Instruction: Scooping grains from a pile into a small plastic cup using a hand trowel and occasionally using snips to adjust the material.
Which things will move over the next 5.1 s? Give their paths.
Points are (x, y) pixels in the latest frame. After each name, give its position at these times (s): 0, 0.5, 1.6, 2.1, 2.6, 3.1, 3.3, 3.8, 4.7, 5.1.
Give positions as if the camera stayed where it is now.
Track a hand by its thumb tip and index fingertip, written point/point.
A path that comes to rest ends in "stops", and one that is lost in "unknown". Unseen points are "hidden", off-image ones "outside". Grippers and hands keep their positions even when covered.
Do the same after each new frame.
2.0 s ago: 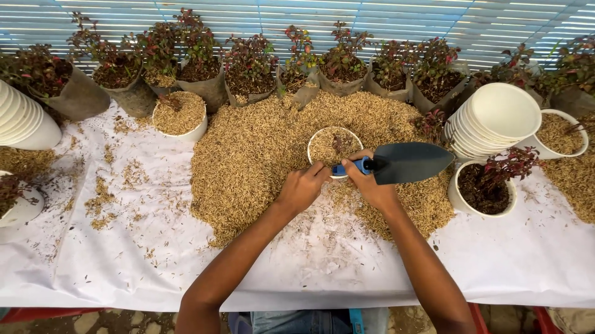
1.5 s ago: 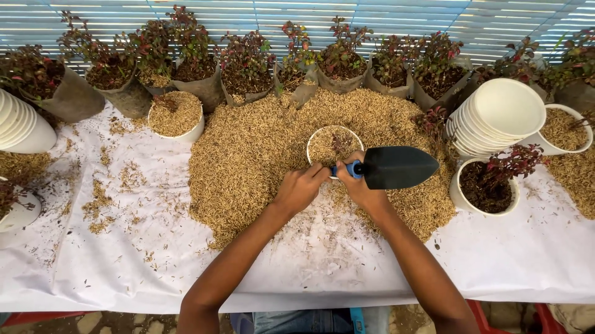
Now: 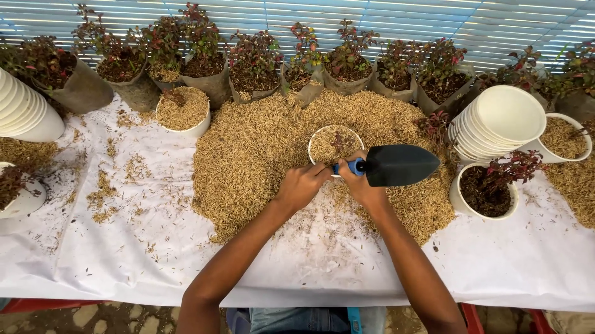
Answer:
black hand trowel with blue handle: (390, 166) (398, 168) (399, 161) (392, 164) (391, 166) (405, 167) (395, 160) (397, 164) (397, 163) (400, 168)
left hand: (327, 173)/(326, 177) (317, 172)/(320, 171) (323, 172)/(325, 177) (322, 172)/(324, 173) (324, 172)/(325, 177) (313, 166)/(320, 172) (319, 172)/(321, 175) (326, 174)/(327, 179) (330, 182)/(327, 176) (329, 174)/(327, 179)
right hand: (342, 157)/(347, 166) (345, 163)/(349, 166) (344, 158)/(349, 160) (341, 156)/(346, 164) (339, 160)/(343, 165) (355, 159)/(357, 168) (345, 168)/(352, 168) (336, 161)/(344, 166) (346, 155)/(352, 166) (348, 162)/(358, 179)

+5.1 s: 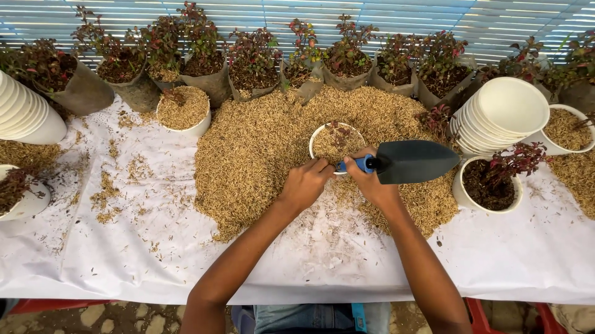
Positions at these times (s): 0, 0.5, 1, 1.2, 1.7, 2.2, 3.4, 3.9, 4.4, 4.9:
black hand trowel with blue handle: (403, 162) (412, 164) (398, 160) (404, 161) (411, 154) (398, 160) (412, 152) (417, 156) (406, 157) (415, 158)
left hand: (331, 171)/(329, 175) (321, 167)/(327, 172) (334, 172)/(334, 174) (332, 171)/(334, 177) (320, 166)/(328, 170) (332, 174)/(333, 175) (335, 172)/(334, 176) (325, 167)/(329, 172) (336, 173)/(336, 176) (323, 165)/(328, 169)
right hand: (349, 158)/(360, 175) (353, 154)/(367, 181) (343, 156)/(354, 163) (348, 152)/(359, 170) (350, 153)/(358, 159) (345, 157)/(354, 161) (352, 151)/(361, 162) (358, 153)/(365, 156) (352, 154)/(357, 157) (360, 148)/(377, 175)

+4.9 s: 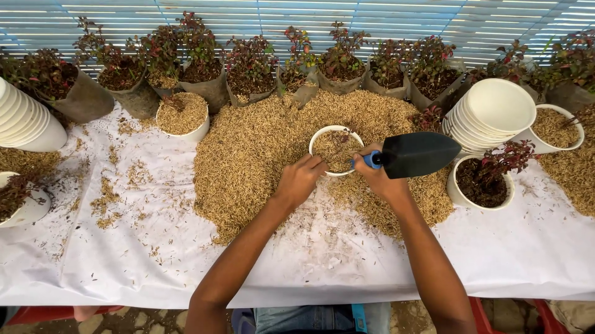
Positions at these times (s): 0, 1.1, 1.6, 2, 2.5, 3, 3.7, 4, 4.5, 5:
black hand trowel with blue handle: (408, 156) (405, 149) (403, 156) (407, 152) (404, 155) (404, 150) (394, 155) (401, 142) (399, 153) (409, 137)
left hand: (320, 167)/(325, 170) (316, 166)/(320, 170) (336, 172)/(332, 175) (322, 166)/(325, 169) (334, 171)/(334, 174) (318, 165)/(323, 169) (335, 171)/(334, 173) (322, 167)/(326, 170) (334, 170)/(334, 173) (337, 172)/(335, 171)
right hand: (355, 148)/(372, 173) (350, 149)/(359, 172) (349, 154)/(358, 173) (350, 153)/(358, 154) (352, 149)/(359, 158) (350, 149)/(358, 151) (344, 150)/(352, 162) (348, 146)/(353, 151) (347, 143)/(356, 166) (358, 137)/(362, 142)

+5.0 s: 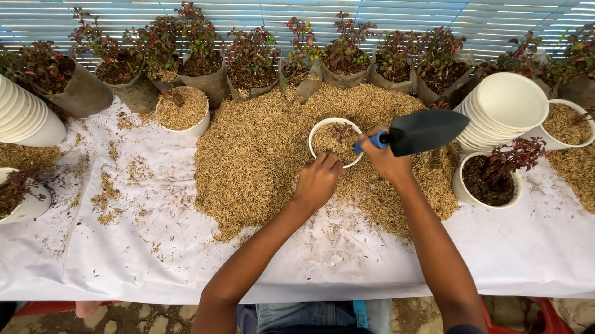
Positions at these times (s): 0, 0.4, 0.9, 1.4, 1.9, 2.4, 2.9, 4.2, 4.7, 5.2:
black hand trowel with blue handle: (416, 134) (421, 126) (405, 113) (417, 130) (420, 144) (442, 144) (431, 144) (372, 215) (374, 166) (391, 161)
left hand: (340, 169)/(338, 168) (339, 171)/(339, 169) (339, 170)/(339, 169) (341, 170)/(340, 169) (344, 168)/(344, 169) (320, 161)/(324, 157) (307, 153)/(311, 152) (325, 170)/(320, 161) (345, 176)/(317, 121) (347, 174)/(323, 119)
right hand: (362, 134)/(366, 139) (368, 124)/(371, 128) (355, 117)/(358, 120) (365, 131)/(370, 135) (367, 140)/(372, 146) (390, 136)/(393, 145) (389, 149)/(397, 164) (395, 230)/(391, 223) (372, 181)/(382, 176) (397, 181)/(406, 174)

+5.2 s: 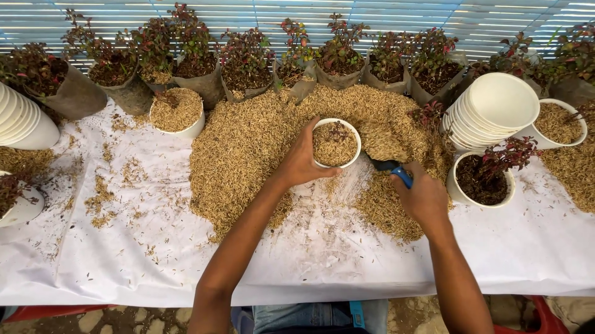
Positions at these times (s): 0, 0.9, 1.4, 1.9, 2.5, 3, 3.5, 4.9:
black hand trowel with blue handle: (385, 161) (368, 139) (356, 132) (365, 138) (366, 147) (357, 129) (365, 137) (372, 161)
left hand: (341, 174)/(317, 119) (343, 176)/(316, 117) (343, 178)/(313, 115) (349, 173)/(311, 118) (351, 171)/(310, 125) (315, 164)/(313, 150) (325, 168)/(318, 164) (324, 172)/(321, 168)
right hand: (391, 181)/(400, 173) (385, 161)/(387, 153) (378, 148)/(378, 143) (385, 160)/(385, 153) (381, 172)/(383, 166) (379, 143)/(378, 138) (384, 160)/(384, 151) (372, 175)/(380, 172)

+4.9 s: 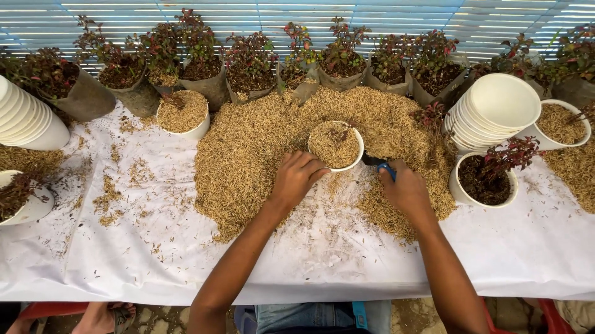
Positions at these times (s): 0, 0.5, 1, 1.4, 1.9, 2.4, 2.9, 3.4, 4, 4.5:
black hand trowel with blue handle: (376, 161) (376, 139) (370, 122) (355, 123) (369, 131) (374, 142) (371, 149) (375, 149) (383, 169) (391, 151)
left hand: (328, 171)/(324, 168) (321, 168)/(315, 151) (320, 167)/(316, 154) (320, 166)/(317, 155) (332, 169)/(324, 162) (337, 172)/(322, 126) (343, 171)/(331, 128) (347, 176)/(332, 131) (313, 161)/(315, 156) (323, 169)/(321, 165)
right hand: (375, 175)/(383, 172) (387, 166)/(393, 153) (388, 141)/(389, 135) (378, 132)/(374, 127) (391, 144)/(389, 137) (389, 162)/(388, 150) (386, 176)/(383, 163) (392, 176)/(387, 164) (396, 188)/(390, 179) (397, 173)/(401, 158)

